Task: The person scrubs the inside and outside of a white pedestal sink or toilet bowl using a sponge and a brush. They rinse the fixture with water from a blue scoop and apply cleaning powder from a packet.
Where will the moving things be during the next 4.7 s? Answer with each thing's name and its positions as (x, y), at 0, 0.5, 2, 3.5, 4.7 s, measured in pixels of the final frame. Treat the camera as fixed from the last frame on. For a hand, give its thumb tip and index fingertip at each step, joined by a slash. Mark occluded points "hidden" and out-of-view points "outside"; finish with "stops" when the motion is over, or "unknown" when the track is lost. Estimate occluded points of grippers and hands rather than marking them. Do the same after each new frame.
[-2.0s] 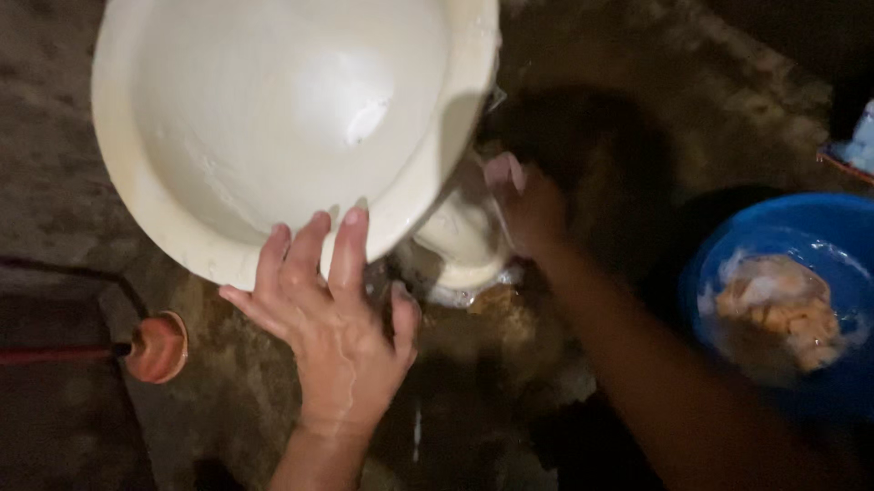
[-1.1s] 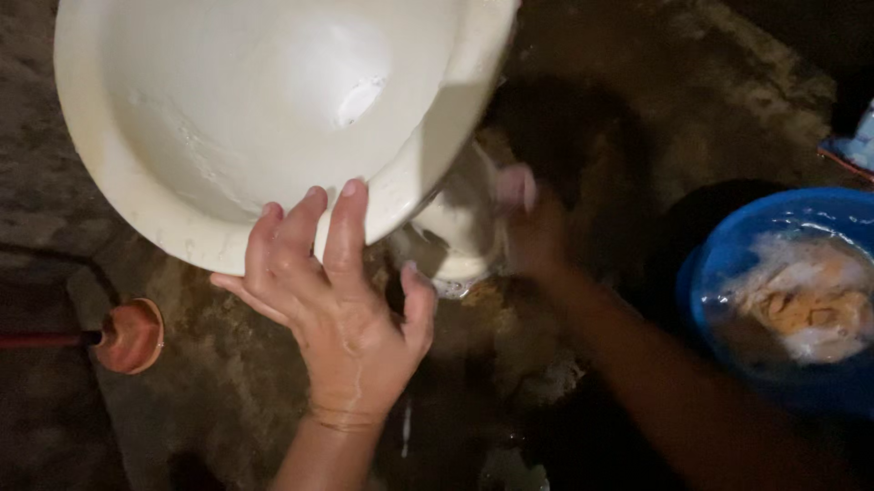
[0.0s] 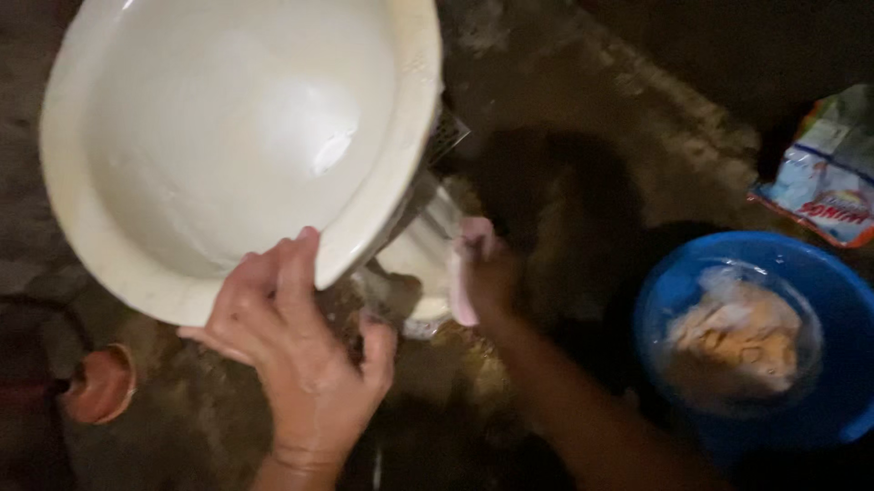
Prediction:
pink scrub brush: (470, 270) (459, 269) (473, 233) (463, 226) (487, 318)
left hand: (362, 315)/(302, 234) (364, 320)/(310, 232) (370, 315)/(341, 225) (373, 334)/(333, 227) (226, 351)/(168, 255)
right hand: (445, 219)/(458, 206) (448, 233)/(456, 235) (472, 233)/(480, 228) (468, 304)/(478, 299) (505, 332)/(505, 317)

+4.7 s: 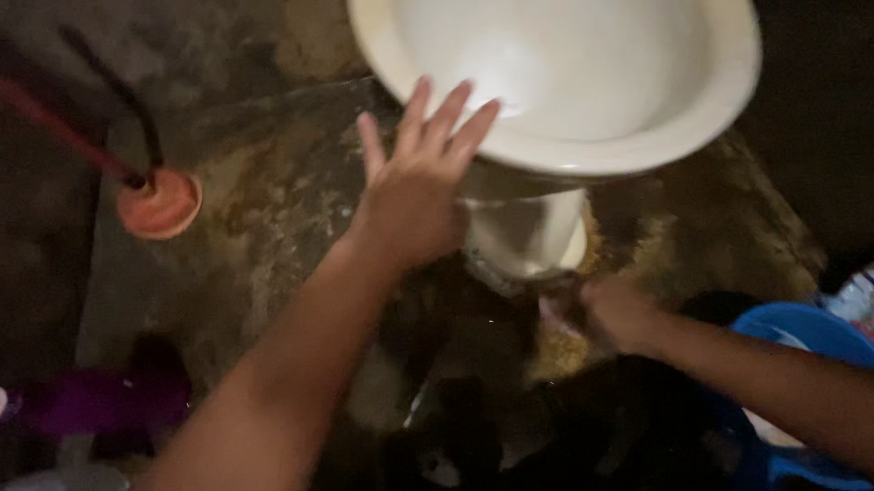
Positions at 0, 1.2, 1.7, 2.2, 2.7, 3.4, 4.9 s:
pink scrub brush: (563, 308) (567, 201) (563, 218) (560, 259) (550, 270) (537, 285) (474, 240)
left hand: (453, 199)/(495, 97) (426, 192)/(465, 121) (433, 203)/(467, 121) (470, 212)/(471, 127) (450, 226)/(463, 144) (381, 232)/(405, 155) (411, 236)/(433, 172)
right hand: (577, 325)/(578, 315) (576, 220)/(564, 207) (565, 249)/(553, 230) (558, 283)/(545, 248) (491, 245)/(502, 222) (534, 299)/(551, 274) (476, 251)/(473, 231)

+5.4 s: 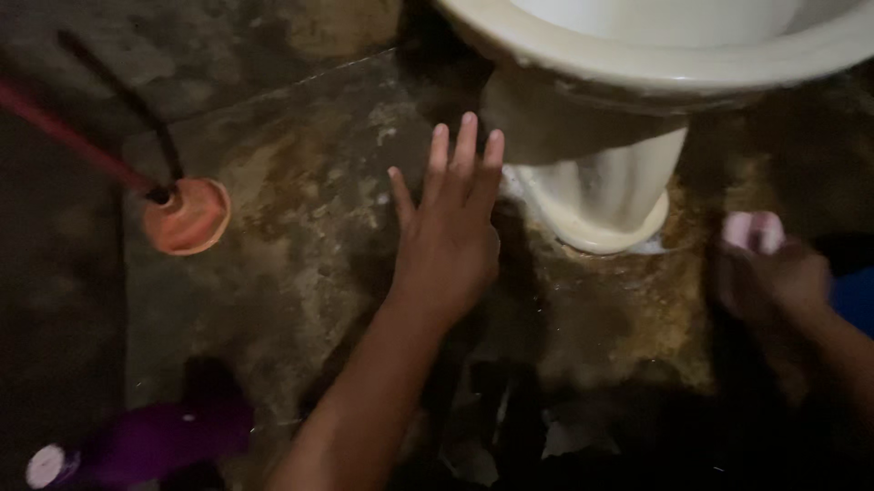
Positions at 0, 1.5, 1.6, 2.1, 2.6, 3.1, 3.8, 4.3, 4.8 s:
pink scrub brush: (752, 239) (567, 259) (599, 241) (523, 189) (529, 239) (582, 301) (552, 277) (612, 276) (606, 248)
left hand: (463, 216)/(499, 134) (551, 241)/(549, 136) (523, 221)/(545, 127) (478, 232)/(499, 152) (445, 235)/(461, 150) (410, 232)/(411, 159) (418, 245)/(418, 176) (440, 240)/(444, 170) (440, 251)/(442, 177)
right hand: (728, 267)/(734, 252) (539, 278)/(555, 251) (590, 264)/(573, 228) (507, 196)/(517, 188) (550, 255)/(538, 227) (584, 305)/(608, 276) (568, 292)/(586, 252) (625, 293)/(646, 263) (624, 267)/(602, 231)

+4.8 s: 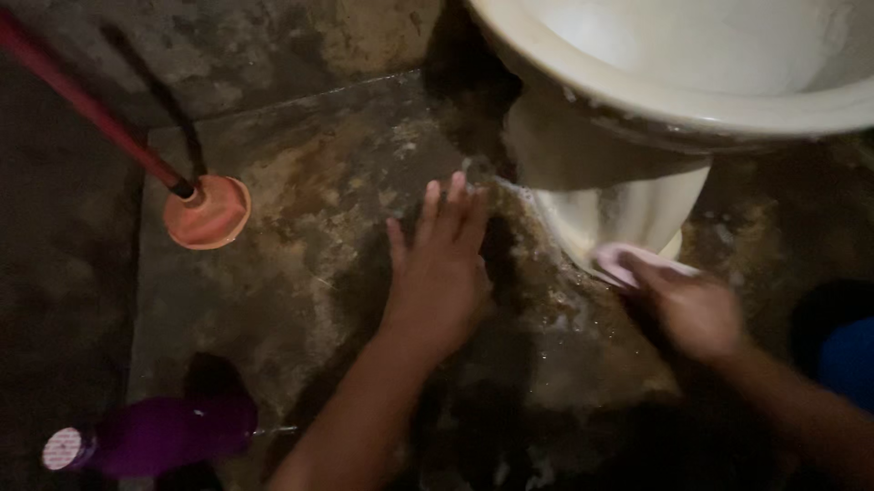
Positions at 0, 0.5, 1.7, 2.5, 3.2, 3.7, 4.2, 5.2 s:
pink scrub brush: (639, 267) (567, 237) (746, 403) stops
orange cleaning cloth: hidden hidden outside (715, 193) (716, 191) outside outside outside
left hand: (473, 261)/(480, 189) (496, 259)/(514, 195) (618, 293)/(633, 242) (551, 294)/(544, 249) (593, 253)/(594, 205) (635, 203)/(635, 184) (736, 73)/(722, 21) (632, 26)/(584, 6)
right hand: (642, 289)/(622, 253) (560, 251)/(574, 223) outside (743, 171)/(700, 168) (718, 168)/(687, 176) outside (661, 80)/(660, 92) (674, 47)/(683, 101)

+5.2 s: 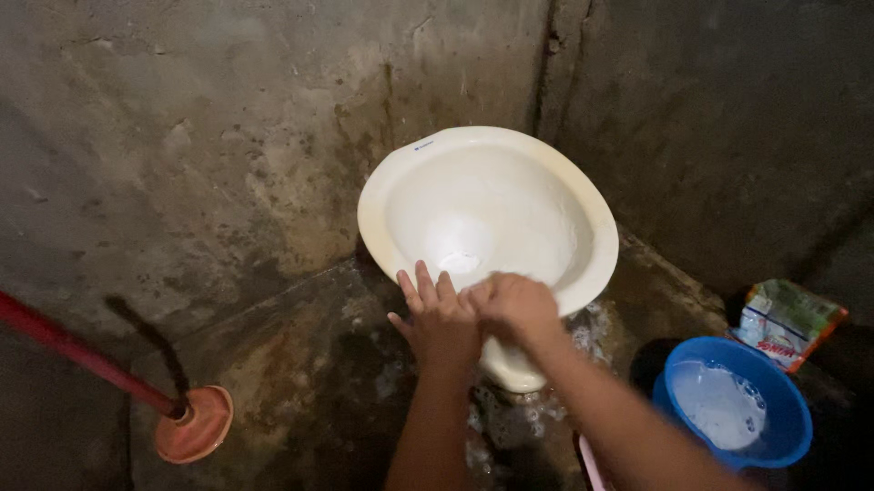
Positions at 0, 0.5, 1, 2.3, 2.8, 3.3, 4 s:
orange cleaning cloth: (544, 285) (568, 278) (598, 243) hidden hidden hidden (592, 262)
left hand: (463, 293)/(441, 276) (463, 298)/(439, 277) (462, 297)/(438, 276) (454, 286)/(424, 263) (446, 285)/(422, 261) (450, 285)/(424, 260) (452, 289)/(424, 268)
right hand: (489, 288)/(504, 309) (552, 277)/(597, 255) (575, 252)/(625, 230) (486, 299)/(497, 303) (481, 300)/(496, 306) (542, 263)/(534, 265) (570, 261)/(584, 239)

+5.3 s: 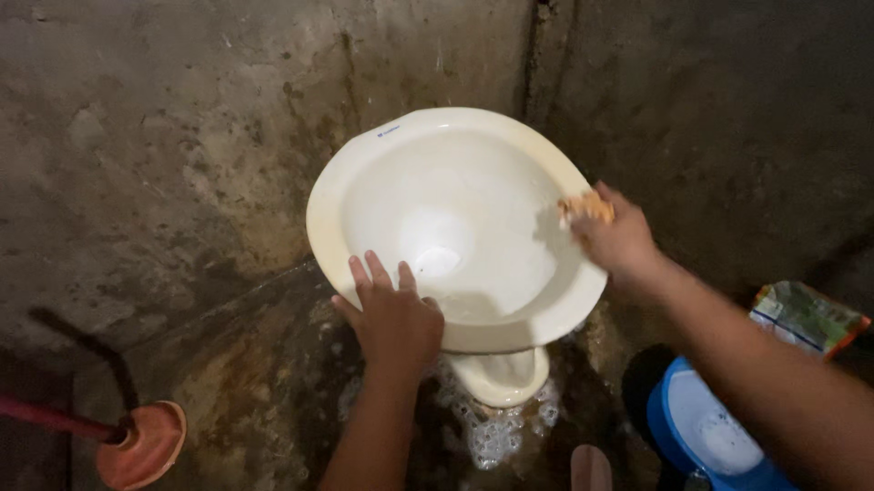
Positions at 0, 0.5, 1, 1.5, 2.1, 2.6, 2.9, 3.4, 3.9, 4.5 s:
orange cleaning cloth: (586, 210) (530, 316) (419, 311) (406, 302) (463, 334) (347, 267) (425, 326) (316, 322) (380, 365) (404, 349)
left hand: (421, 299)/(397, 265) (424, 303)/(409, 273) (406, 305)/(388, 271) (384, 304)/(381, 267) (313, 337)/(303, 308) (268, 360)/(250, 326) (286, 330)/(272, 310) (303, 318)/(328, 308) (374, 351)/(381, 332) (365, 336)/(399, 324)
right hand: (576, 229)/(599, 196) (517, 316)/(531, 311) (418, 314)/(432, 299) (410, 304)/(417, 308) (451, 357)/(407, 316) (359, 299)/(328, 269) (410, 325)/(397, 299) (362, 325)/(377, 289) (426, 362)/(445, 305) (435, 365)/(436, 329)

